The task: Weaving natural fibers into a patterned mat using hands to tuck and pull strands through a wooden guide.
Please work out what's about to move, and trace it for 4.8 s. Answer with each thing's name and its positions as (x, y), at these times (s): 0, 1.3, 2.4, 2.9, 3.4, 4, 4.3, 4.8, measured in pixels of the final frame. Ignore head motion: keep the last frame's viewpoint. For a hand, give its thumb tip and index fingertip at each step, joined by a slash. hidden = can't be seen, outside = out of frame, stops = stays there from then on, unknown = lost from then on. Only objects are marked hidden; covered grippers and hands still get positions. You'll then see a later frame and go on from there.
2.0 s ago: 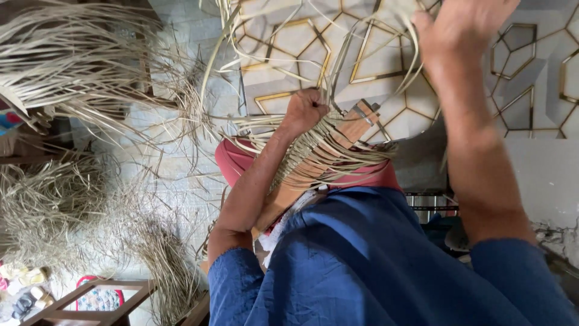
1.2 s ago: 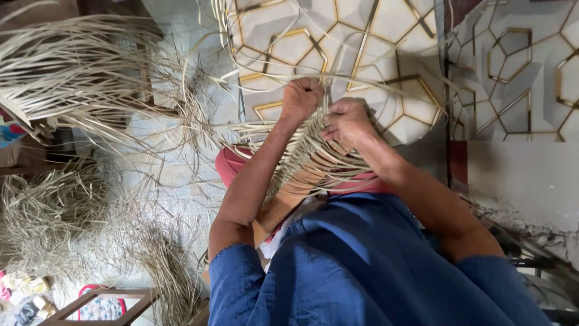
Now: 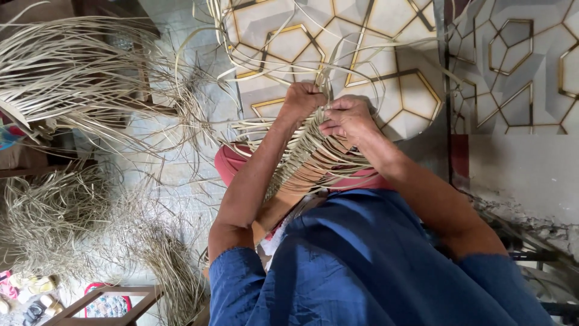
left hand: (327, 98)/(324, 98) (336, 94)/(331, 94) (322, 107)/(324, 106) (325, 99)/(325, 96) (319, 121)/(320, 120) (269, 97)/(272, 91) (172, 104)/(175, 104) (293, 113)/(283, 110)

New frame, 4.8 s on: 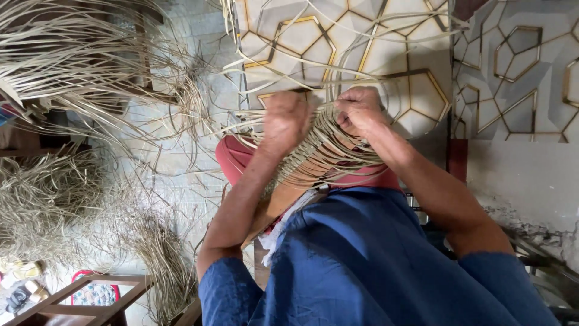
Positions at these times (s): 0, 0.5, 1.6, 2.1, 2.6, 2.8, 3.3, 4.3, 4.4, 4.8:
left hand: (299, 106)/(289, 103) (329, 105)/(326, 106) (327, 104)/(324, 105) (329, 95)/(310, 107) (325, 105)/(326, 102) (321, 107)/(325, 105) (324, 101)/(322, 105) (333, 105)/(331, 102) stops
right hand: (335, 100)/(337, 99) (337, 101)/(336, 103) (339, 94)/(333, 88) (357, 35)/(356, 14) (329, 99)/(331, 89) (326, 96)/(334, 84) (328, 95)/(332, 89) (333, 92)/(341, 92) stops

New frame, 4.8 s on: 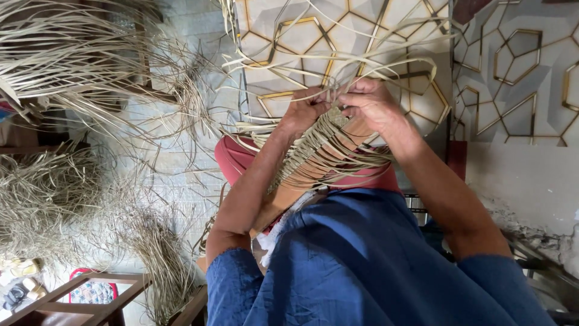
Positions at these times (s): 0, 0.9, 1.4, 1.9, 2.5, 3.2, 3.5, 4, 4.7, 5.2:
left hand: (334, 106)/(331, 102) (335, 104)/(337, 99) (331, 102)/(326, 93) (334, 104)/(334, 89) (330, 102)/(324, 87) (331, 97)/(328, 97) (332, 99)/(329, 98) (332, 100)/(328, 99) (348, 94)/(340, 88) (334, 90)/(325, 93)
right hand: (335, 94)/(344, 93) (333, 91)/(339, 91) (331, 92)/(340, 88) (335, 88)/(343, 85) (355, 101)/(357, 90) (330, 89)/(335, 89) (334, 92)/(337, 88) (339, 99)/(342, 94) (338, 88)/(340, 81) (338, 101)/(346, 88)

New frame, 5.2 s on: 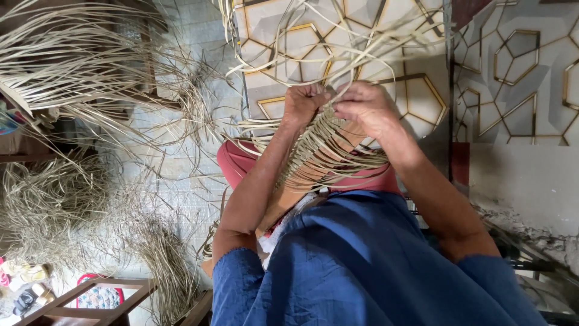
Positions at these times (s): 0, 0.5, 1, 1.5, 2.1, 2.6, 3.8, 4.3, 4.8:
left hand: (332, 94)/(323, 97) (327, 91)/(326, 98) (325, 94)/(326, 96) (325, 93)/(326, 95) (332, 105)/(331, 97) (330, 96)/(324, 85) (343, 108)/(336, 100) (339, 100)/(336, 103) (334, 99)/(335, 100)
right hand: (335, 104)/(344, 91) (327, 104)/(333, 94) (330, 95)/(335, 92) (333, 105)/(333, 94) (331, 96)/(331, 95) (329, 102)/(334, 93) (331, 86)/(342, 90) (329, 83)/(336, 86) (340, 102)/(342, 98)

